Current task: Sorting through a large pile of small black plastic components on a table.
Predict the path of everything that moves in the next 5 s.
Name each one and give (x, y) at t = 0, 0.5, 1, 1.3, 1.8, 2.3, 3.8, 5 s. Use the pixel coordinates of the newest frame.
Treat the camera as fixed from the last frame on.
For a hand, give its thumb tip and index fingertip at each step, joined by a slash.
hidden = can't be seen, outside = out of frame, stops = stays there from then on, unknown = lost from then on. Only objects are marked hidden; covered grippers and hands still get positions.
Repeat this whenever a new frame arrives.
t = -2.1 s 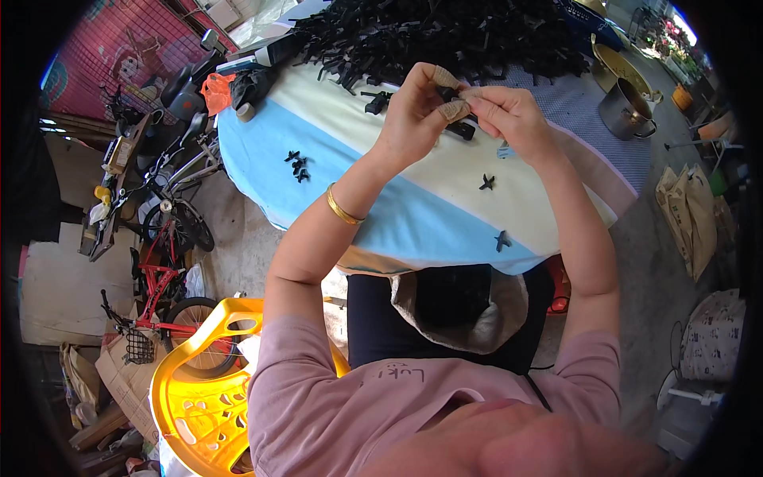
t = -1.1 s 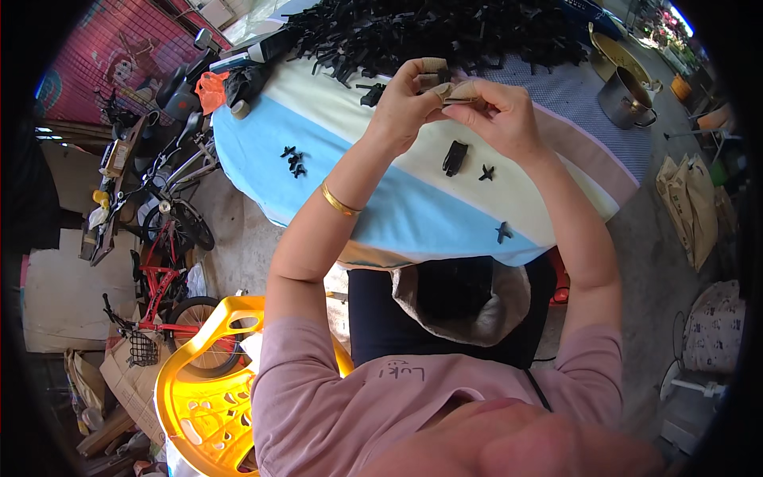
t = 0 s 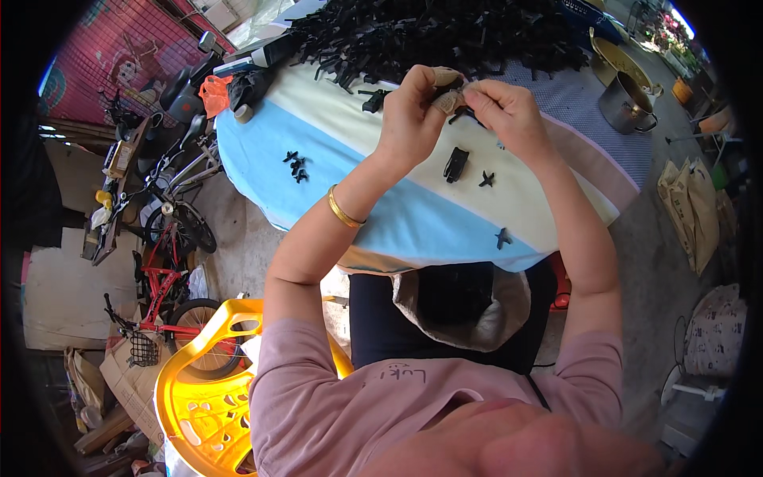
black plastic part: (451, 87) hidden hidden hidden (446, 86) (444, 95) (486, 177) (486, 177)
left hand: (453, 96)/(451, 80) (419, 65)/(434, 55) (458, 83)/(473, 76) (469, 100)/(473, 72) (462, 100)/(458, 77) (461, 103)/(455, 84) (457, 99)/(451, 79) (467, 108)/(467, 78)
right hand: (467, 96)/(461, 99) (460, 91)/(462, 78) (470, 84)/(478, 82) (465, 74)/(469, 89) (473, 96)/(460, 92) (471, 96)/(464, 101) (469, 95)/(462, 102) (472, 96)/(472, 102)

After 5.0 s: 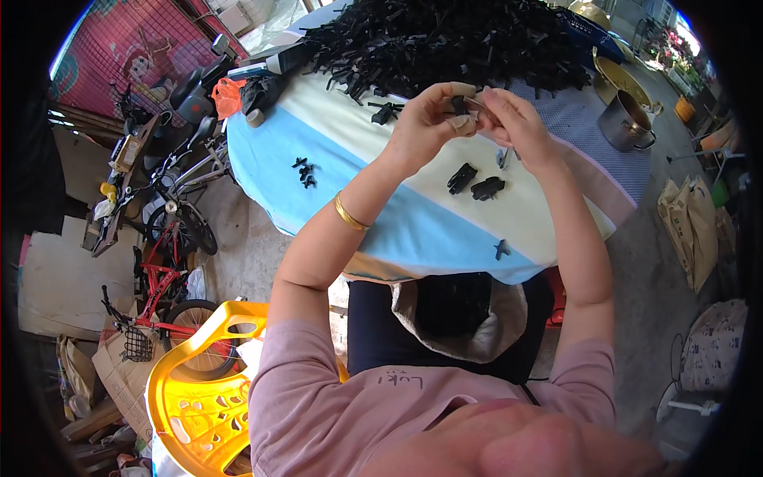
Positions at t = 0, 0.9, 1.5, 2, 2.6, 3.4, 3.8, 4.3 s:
thin metal hand tool: (479, 105) (498, 92) (470, 114) (487, 96) (477, 106) (485, 98) (483, 107) (477, 99)
black plastic part: (459, 105) (467, 152) (459, 170) stops
black plastic part: hidden hidden (436, 89) (471, 104) (456, 104) (450, 91) (455, 106) (455, 103)
left hand: (471, 121)/(473, 92) (471, 151)/(473, 130) (453, 99)/(448, 80) (471, 117)/(469, 85) (464, 108)/(463, 90) (442, 88)/(450, 70) (446, 100)/(462, 84) (465, 121)/(469, 89)
right hand: (477, 110)/(476, 115) (499, 93)/(493, 98) (461, 130)/(464, 109) (475, 103)/(479, 103) (476, 108)/(470, 109) (474, 107)/(471, 102) (471, 120)/(473, 106) (474, 109)/(469, 111)

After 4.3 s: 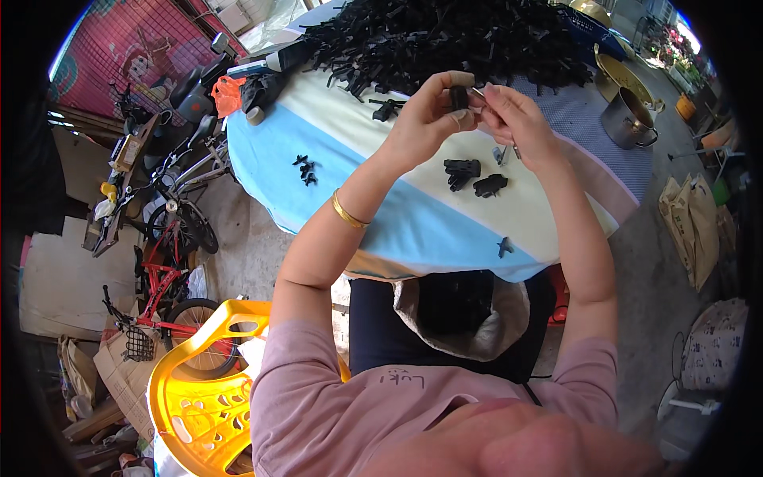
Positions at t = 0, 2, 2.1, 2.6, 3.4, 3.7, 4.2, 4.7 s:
thin metal hand tool: (480, 94) (485, 96) (484, 96) (477, 116) (474, 97) (474, 99) (482, 94) (496, 97)
black plastic part: (458, 98) (439, 202) stops
black plastic part: hidden (449, 90) (447, 86) (446, 96) (460, 96) (462, 94) (461, 80) (464, 98)
left hand: (468, 116)/(472, 84) (454, 99)/(458, 74) (453, 95)/(455, 71) (460, 93)/(451, 75) (463, 106)/(463, 84) (464, 107)/(464, 84) (457, 90)/(457, 69) (452, 95)/(465, 77)
right hand: (477, 104)/(472, 107) (475, 105)/(477, 94) (473, 108)/(476, 96) (469, 122)/(469, 114) (478, 99)/(475, 105) (478, 102)/(474, 107) (474, 99)/(471, 99) (480, 105)/(483, 98)

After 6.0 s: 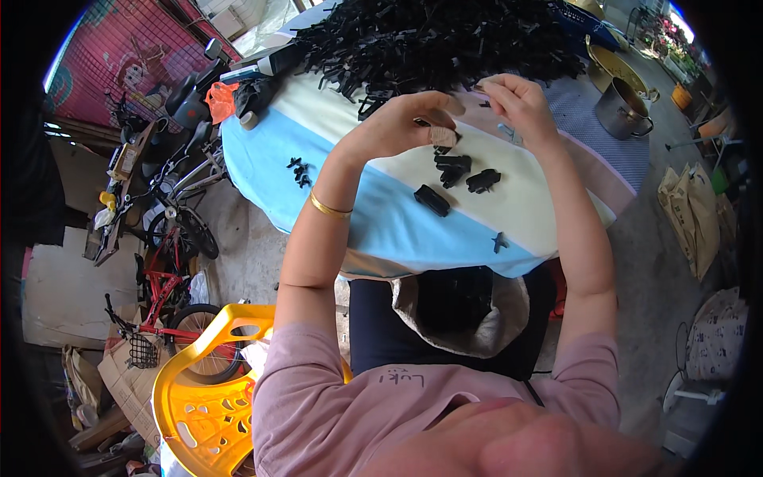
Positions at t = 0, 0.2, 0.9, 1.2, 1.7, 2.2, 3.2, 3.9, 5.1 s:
thin metal hand tool: (482, 87) (470, 95) (476, 97) (466, 91) (464, 96) (464, 98) (469, 93) (466, 97) (465, 108)
black plastic part: (442, 143) (417, 167) stops
black plastic part: hidden (426, 119) (452, 91) (447, 93) (445, 92) (443, 95) (455, 101) (444, 96) (462, 155)
left hand: (448, 137)/(457, 108) (430, 128)/(429, 111) (464, 119)/(462, 78) (457, 110)/(457, 79) (454, 104)/(452, 76) (452, 105)/(451, 79) (455, 115)/(454, 106) (450, 104)/(449, 87) (448, 100)/(450, 83)
right hand: (482, 87)/(477, 94) (469, 101)/(467, 96) (458, 104)/(462, 101) (465, 95)/(462, 101) (464, 98)/(459, 108) (463, 97)/(456, 102) (468, 98)/(460, 91) (462, 104)/(457, 108) (450, 118)/(452, 107)

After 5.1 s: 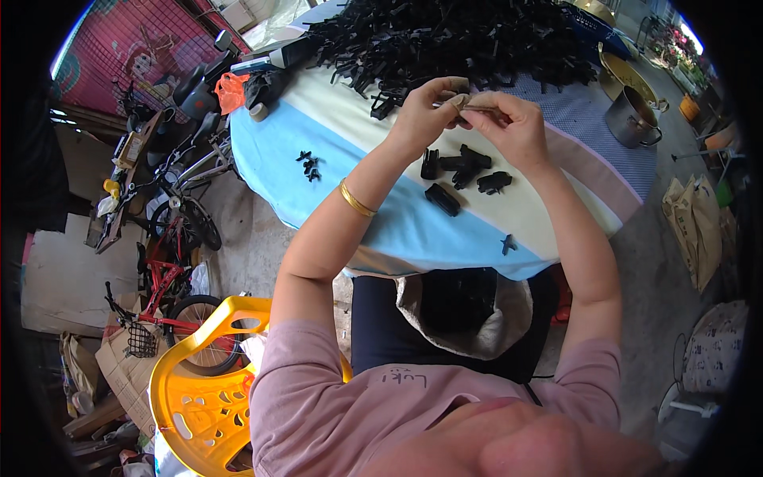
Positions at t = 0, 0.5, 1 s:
thin metal hand tool: (479, 109) (486, 90) (475, 98)
black plastic part: (458, 92) (471, 83) (459, 93)
right hand: (464, 118)/(466, 107) (486, 92)/(480, 98) (477, 100)/(470, 102)

